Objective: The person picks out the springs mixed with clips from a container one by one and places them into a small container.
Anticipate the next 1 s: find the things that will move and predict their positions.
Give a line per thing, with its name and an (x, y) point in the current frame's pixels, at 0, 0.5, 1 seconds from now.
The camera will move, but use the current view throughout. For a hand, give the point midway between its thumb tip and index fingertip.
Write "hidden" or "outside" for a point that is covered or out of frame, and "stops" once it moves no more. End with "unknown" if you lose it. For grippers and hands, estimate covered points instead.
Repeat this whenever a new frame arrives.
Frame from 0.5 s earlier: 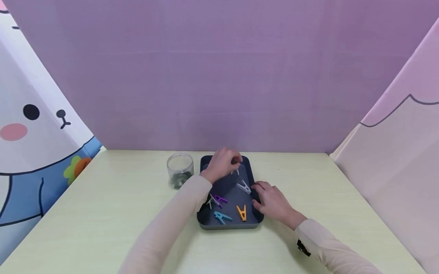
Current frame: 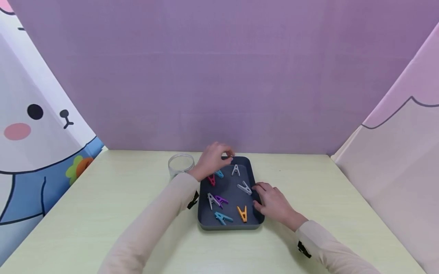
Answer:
small metal spring: (232, 157) (216, 157) (195, 153)
left hand: (232, 158) (216, 158) (194, 154)

